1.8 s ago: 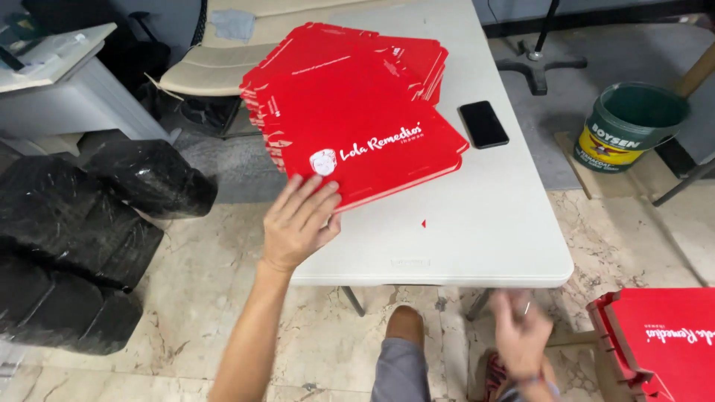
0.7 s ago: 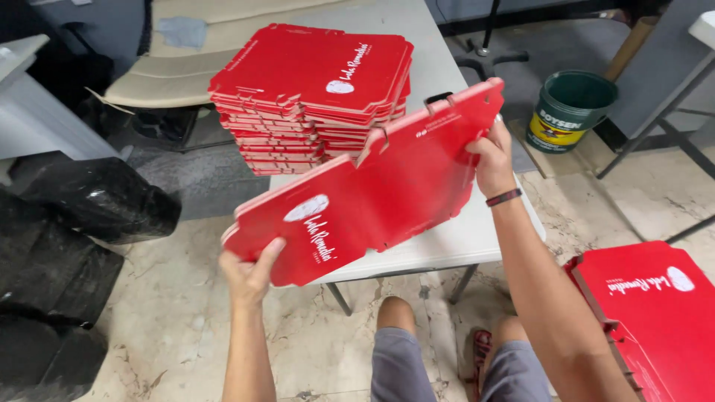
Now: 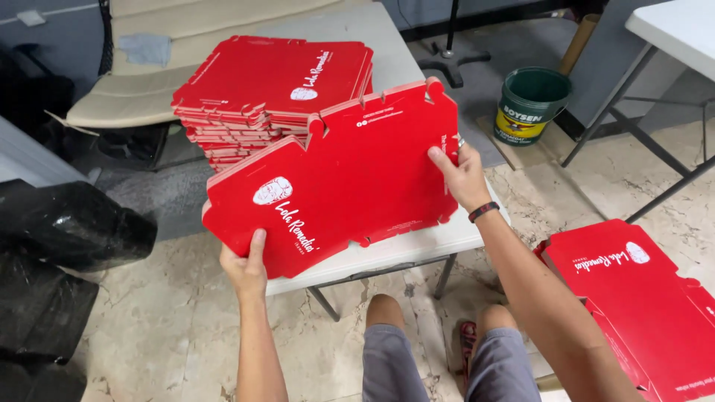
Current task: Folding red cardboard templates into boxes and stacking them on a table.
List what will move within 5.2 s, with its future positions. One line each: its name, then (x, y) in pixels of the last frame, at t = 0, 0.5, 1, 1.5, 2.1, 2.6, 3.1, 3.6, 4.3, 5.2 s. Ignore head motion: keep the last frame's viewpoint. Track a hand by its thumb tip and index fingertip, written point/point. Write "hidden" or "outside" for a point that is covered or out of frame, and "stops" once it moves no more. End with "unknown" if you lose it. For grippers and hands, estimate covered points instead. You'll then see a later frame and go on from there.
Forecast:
bundle of red cardboard box templates: (337, 181) (460, 310) (447, 371) (436, 365) (476, 389) (459, 395) (453, 401) (451, 377) stops
left hand: (262, 232)/(252, 227) (354, 343)/(352, 348) (357, 363)/(363, 360) (351, 354)/(329, 343) (412, 317)/(417, 348) (382, 321)/(386, 356) (388, 341)/(395, 377) (380, 340)/(385, 371) (390, 329)/(393, 362) (390, 330)/(394, 361)
right hand: (431, 151)/(432, 152) (570, 304)/(580, 316) (471, 284)/(483, 281) (462, 273)/(487, 293) (441, 365)/(471, 352) (486, 369)/(474, 340) outside (502, 380)/(484, 362) (499, 385)/(485, 372) outside/(484, 374)

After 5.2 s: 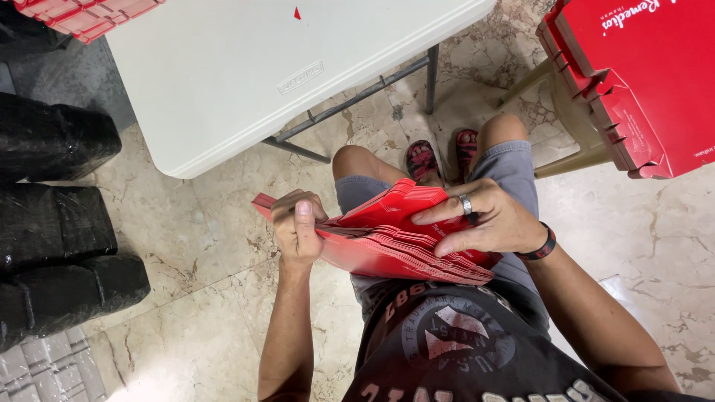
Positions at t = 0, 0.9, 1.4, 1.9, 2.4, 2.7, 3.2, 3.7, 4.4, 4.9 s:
bundle of red cardboard box templates: (380, 234) (379, 235) (381, 232) (380, 231) (380, 231) (379, 232) (380, 232) (376, 226) (400, 213) (419, 209)
left hand: (300, 201)/(322, 229) (303, 202)/(325, 232) (308, 201)/(328, 231) (318, 199)/(329, 229) (318, 199)/(326, 230) (323, 201)/(330, 228) (325, 201)/(331, 230) (326, 166)/(336, 192) (311, 187)/(317, 189) (311, 223)/(309, 201)
right hand: (440, 254)/(422, 221) (437, 261)/(420, 229) (434, 220)/(413, 222) (430, 270)/(414, 219) (433, 264)/(415, 222) (435, 230)/(411, 221) (429, 275)/(414, 223) (430, 225)/(449, 159) (488, 183)/(492, 183) (564, 228)/(594, 205)

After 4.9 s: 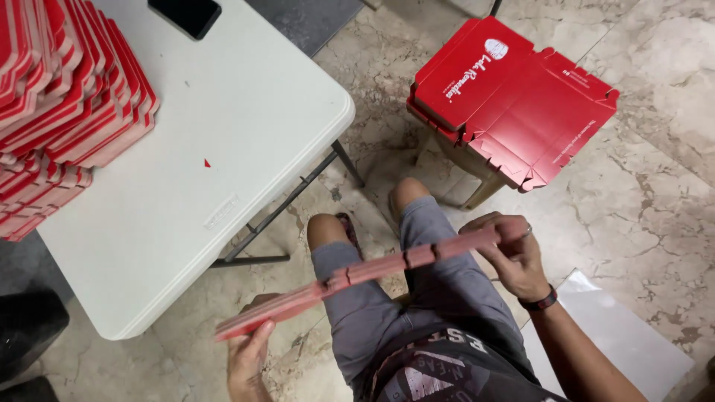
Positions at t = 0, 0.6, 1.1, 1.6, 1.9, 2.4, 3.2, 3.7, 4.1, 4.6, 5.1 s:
bundle of red cardboard box templates: (363, 274) (369, 245) (485, 136) (505, 91) (506, 85) (506, 84) (502, 106) (495, 90) (504, 91) (511, 86) (491, 83)
left hand: (271, 326)/(262, 304) (281, 301)/(266, 283) (389, 114)/(381, 101) (441, 30)/(437, 25) (445, 39)/(429, 39) (435, 50)/(416, 48) (427, 91)/(411, 77) (418, 107)/(404, 83) (523, 142)/(488, 156) (507, 150)/(506, 154) (312, 191)/(321, 175)
right hand: (479, 248)/(490, 222) (474, 225)/(470, 199) (585, 163)/(591, 153) (580, 129)/(583, 130) (582, 105)/(598, 122) (589, 76)/(614, 93) (480, 41)/(507, 49) (583, 19)/(592, 23) (573, 58)/(582, 71) (586, 44)/(607, 49) (494, 233)/(502, 203)

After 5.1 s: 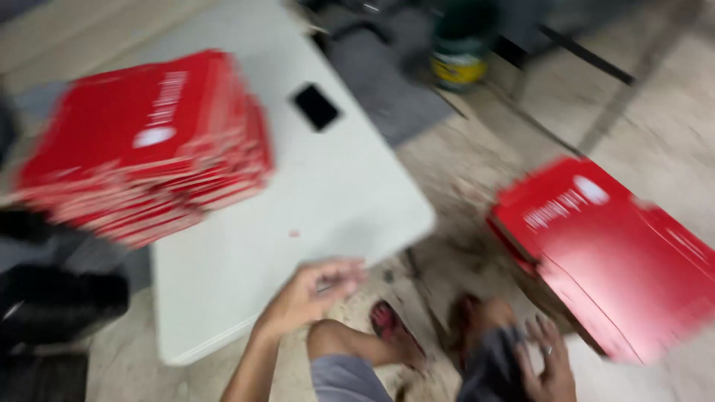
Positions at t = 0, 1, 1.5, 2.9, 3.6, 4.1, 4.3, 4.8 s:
bundle of red cardboard box templates: (134, 123) (28, 102) (84, 173) (307, 321) (367, 332) (343, 390) (343, 398) outside
left hand: (347, 283)/(359, 266) (151, 81)/(136, 74) (150, 253)/(137, 234) (267, 374)/(268, 371) (289, 380)/(295, 362) (286, 331)/(301, 319) (271, 334)/(302, 344) (268, 354)/(299, 375)
right hand: (519, 346)/(533, 317) (412, 285)/(419, 264) (378, 240)/(358, 227) (358, 295)/(380, 305) (422, 284)/(420, 288) outside/(440, 399) outside/(398, 387) outside

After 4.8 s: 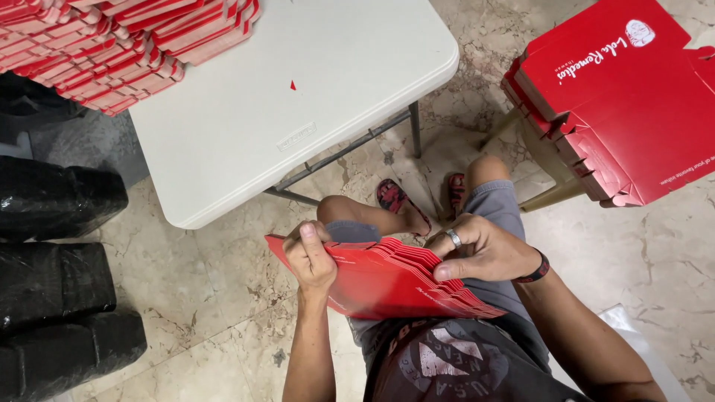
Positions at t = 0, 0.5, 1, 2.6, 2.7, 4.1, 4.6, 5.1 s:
bundle of red cardboard box templates: (382, 279) (390, 266) (389, 251) (472, 192) (492, 198) (279, 62) (575, 87) (617, 124)
left hand: (303, 225)/(331, 253) (325, 225)/(345, 238) (385, 263)/(386, 233) outside (78, 98)/(79, 100) (197, 127)/(158, 99) (475, 36)/(472, 6) (558, 47)/(565, 25)
right hand: (437, 277)/(422, 273) (441, 239)/(437, 194) (447, 254)/(437, 242) (613, 194)/(602, 182) (621, 198)/(610, 185) (428, 44)/(432, 14) (694, 169)/outside (705, 186)/outside

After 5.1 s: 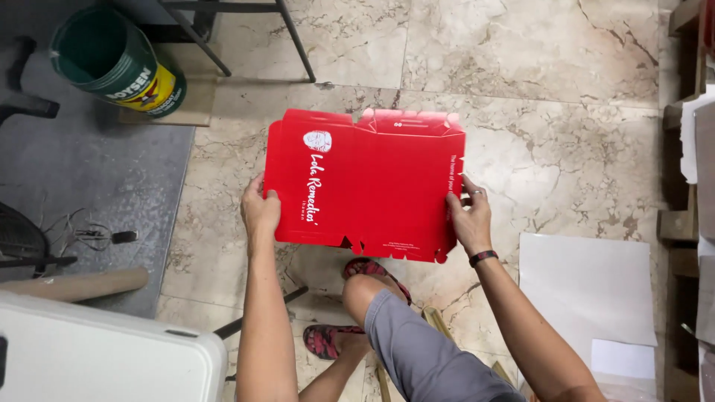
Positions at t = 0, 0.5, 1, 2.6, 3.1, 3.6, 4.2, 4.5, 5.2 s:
bundle of red cardboard box templates: (366, 184) (363, 183) (364, 182) (365, 193) outside stops
left hand: (274, 193)/(262, 174) (293, 241)/(265, 200) (289, 239)/(266, 212) (300, 238)/(260, 213) outside outside outside outside outside
right hand: (445, 195)/(462, 175) (424, 183)/(451, 170) (421, 181)/(449, 171) (446, 191)/(461, 192) unknown

